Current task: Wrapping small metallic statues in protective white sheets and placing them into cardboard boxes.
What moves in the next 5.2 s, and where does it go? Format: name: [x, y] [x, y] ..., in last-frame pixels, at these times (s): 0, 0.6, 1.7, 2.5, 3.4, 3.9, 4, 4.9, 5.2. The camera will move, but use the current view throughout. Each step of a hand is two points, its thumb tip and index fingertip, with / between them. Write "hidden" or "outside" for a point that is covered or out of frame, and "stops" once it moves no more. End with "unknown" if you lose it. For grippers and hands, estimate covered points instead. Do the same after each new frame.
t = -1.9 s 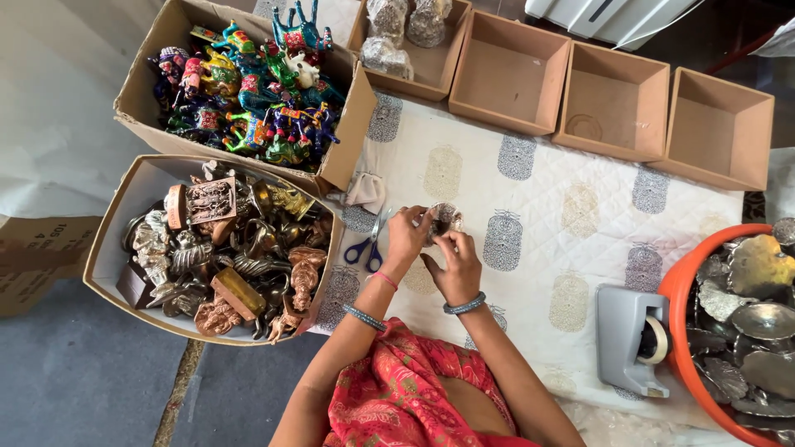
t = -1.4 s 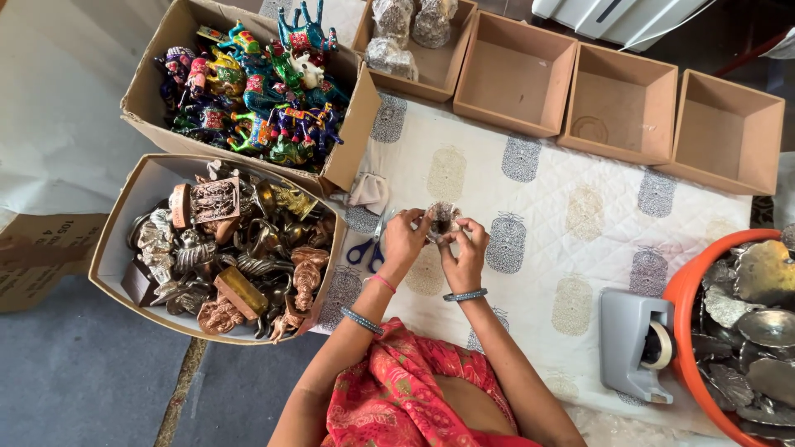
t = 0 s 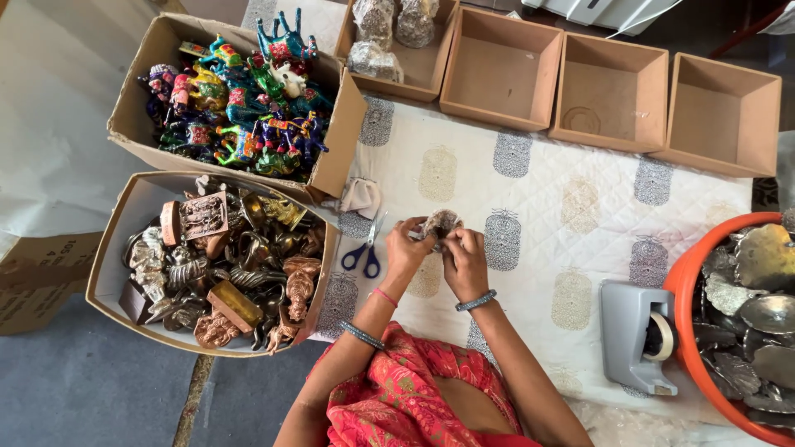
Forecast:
strip of clear tape: hidden hidden [670, 387] hidden [444, 231] [463, 244] [473, 239] [465, 242] [462, 242]
right hand: [445, 246]/[445, 240] [680, 366]/[685, 365] [677, 401]/[673, 398] [601, 348]/[603, 344] [449, 246]/[453, 242] [453, 246]/[473, 249] [467, 241]/[479, 247] [453, 259]/[447, 250] [465, 251]/[462, 240]

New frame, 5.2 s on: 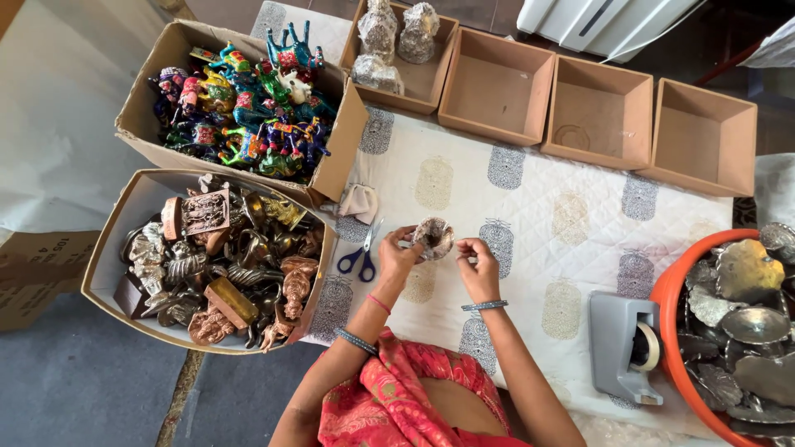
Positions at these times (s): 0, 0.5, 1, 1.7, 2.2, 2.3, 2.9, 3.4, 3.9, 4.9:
plastic-wrapped copper statue: [432, 237] [434, 238] [435, 237] [439, 240] [437, 247] [444, 254] [460, 245] [444, 245] [450, 230] [387, 15]
left hand: [421, 244]/[419, 228] [424, 248]/[421, 229] [425, 249]/[423, 229] [425, 248]/[424, 229] [423, 251]/[423, 233] [427, 258]/[433, 242] [413, 246]/[423, 251] [415, 242]/[435, 241] [428, 229]/[446, 227] unknown
right hand: [458, 256]/[456, 245] [438, 253]/[441, 251] [442, 253]/[442, 251] [456, 259]/[448, 248] [478, 239]/[465, 246] [471, 238]/[450, 256] [461, 266]/[459, 244] [441, 268]/[454, 232] [450, 236]/[468, 201] [413, 58]/[429, 36]

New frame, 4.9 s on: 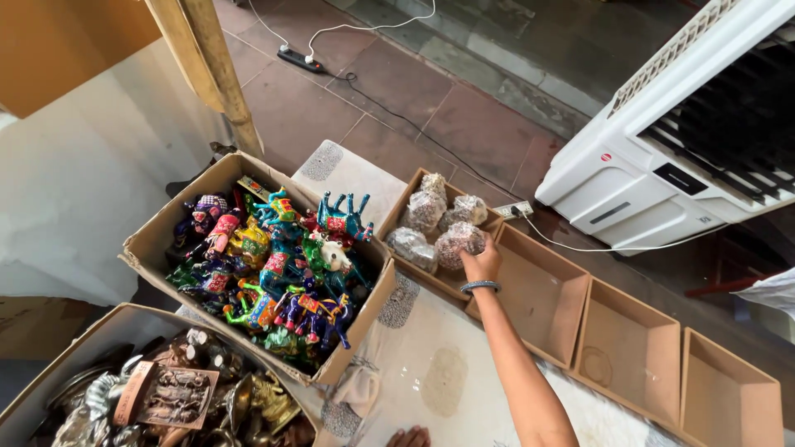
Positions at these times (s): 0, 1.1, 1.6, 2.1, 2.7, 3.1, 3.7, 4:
plastic-wrapped copper statue: [460, 243] [455, 244] [437, 299] stops
right hand: [457, 245]/[479, 230] [463, 254]/[472, 222] [443, 369]/[447, 369] outside outside outside stops

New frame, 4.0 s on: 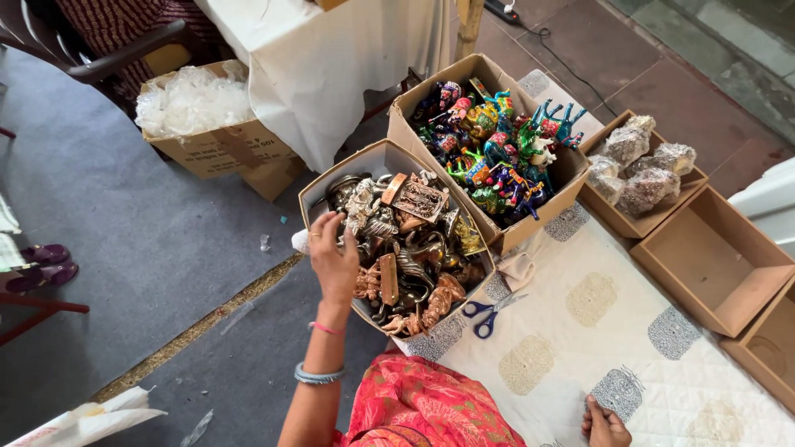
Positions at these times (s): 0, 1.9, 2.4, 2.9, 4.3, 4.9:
shiny metal statue with round base: [348, 194] [348, 194] [355, 195] [361, 198] [323, 170] [494, 327]
slender silver figurine: [359, 206] [411, 233] [405, 254] stops
left hand: [356, 230]/[345, 217] [406, 254]/[397, 234] [342, 184]/[341, 172] [344, 188]/[346, 190] [315, 171]/[311, 171] [461, 312]/[461, 313]

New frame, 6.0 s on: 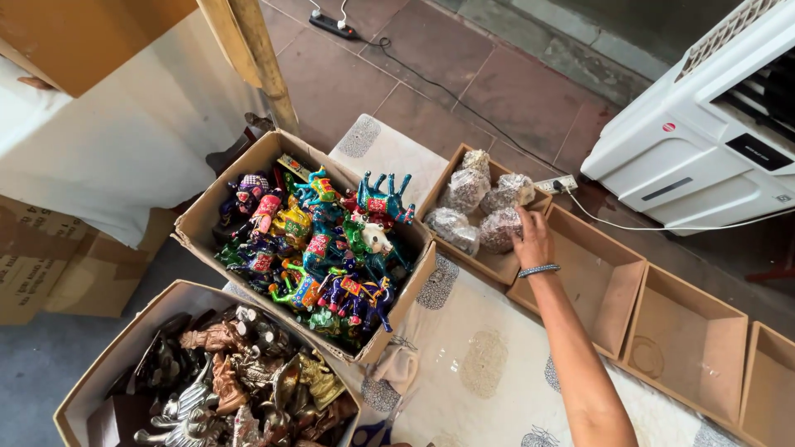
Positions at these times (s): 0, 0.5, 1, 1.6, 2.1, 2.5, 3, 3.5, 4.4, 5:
small white cloth: [395, 365] [395, 365] [395, 365] [395, 365] [396, 366] [409, 383] outside outside outside outside
right hand: [510, 233]/[517, 206] [511, 248]/[531, 212] outside/[495, 435] outside [404, 387]/[418, 351] [427, 391]/[417, 369] outside outside outside outside/[494, 440]

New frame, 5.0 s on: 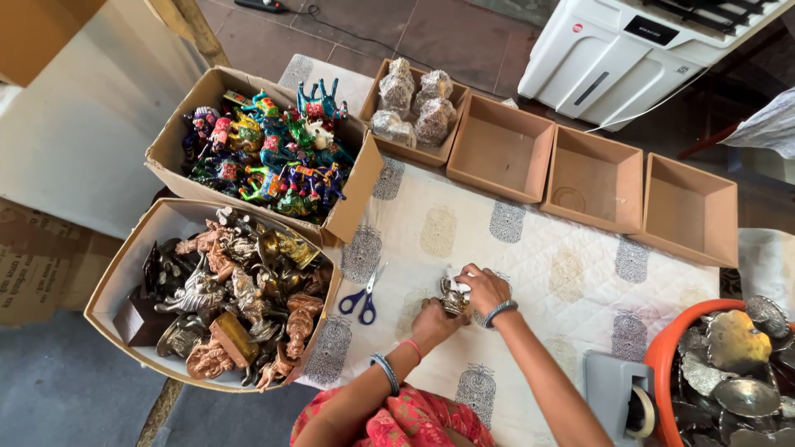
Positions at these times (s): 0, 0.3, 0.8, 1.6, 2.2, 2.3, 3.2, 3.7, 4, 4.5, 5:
shiny metal statue with round base: [452, 297] [455, 301] [455, 312] [457, 308] [473, 318] [484, 321] [468, 302] [466, 298] [464, 300] [458, 295] [444, 304]
small white cloth: [458, 284] [453, 279] [462, 297] [459, 297] [476, 304] [492, 302] [476, 286] [499, 297] [483, 278] [481, 329] [465, 294]
left hand: [469, 320]/[437, 307] [473, 324]/[438, 307] [468, 333]/[445, 305] [463, 340]/[452, 310] [444, 335]/[461, 303] [443, 337]/[460, 305] [449, 316]/[457, 279] [455, 327]/[441, 294] [454, 326]/[441, 290] [455, 326]/[436, 279] [434, 299]/[434, 292]
right hand: [474, 285]/[456, 279] [469, 281]/[453, 276] [477, 303]/[461, 289] [464, 303]/[457, 299] [488, 302]/[476, 302] [501, 303]/[494, 305] [489, 309]/[471, 292] [507, 312]/[500, 291] [490, 301]/[479, 282] [489, 339]/[479, 330] [468, 322]/[455, 299]

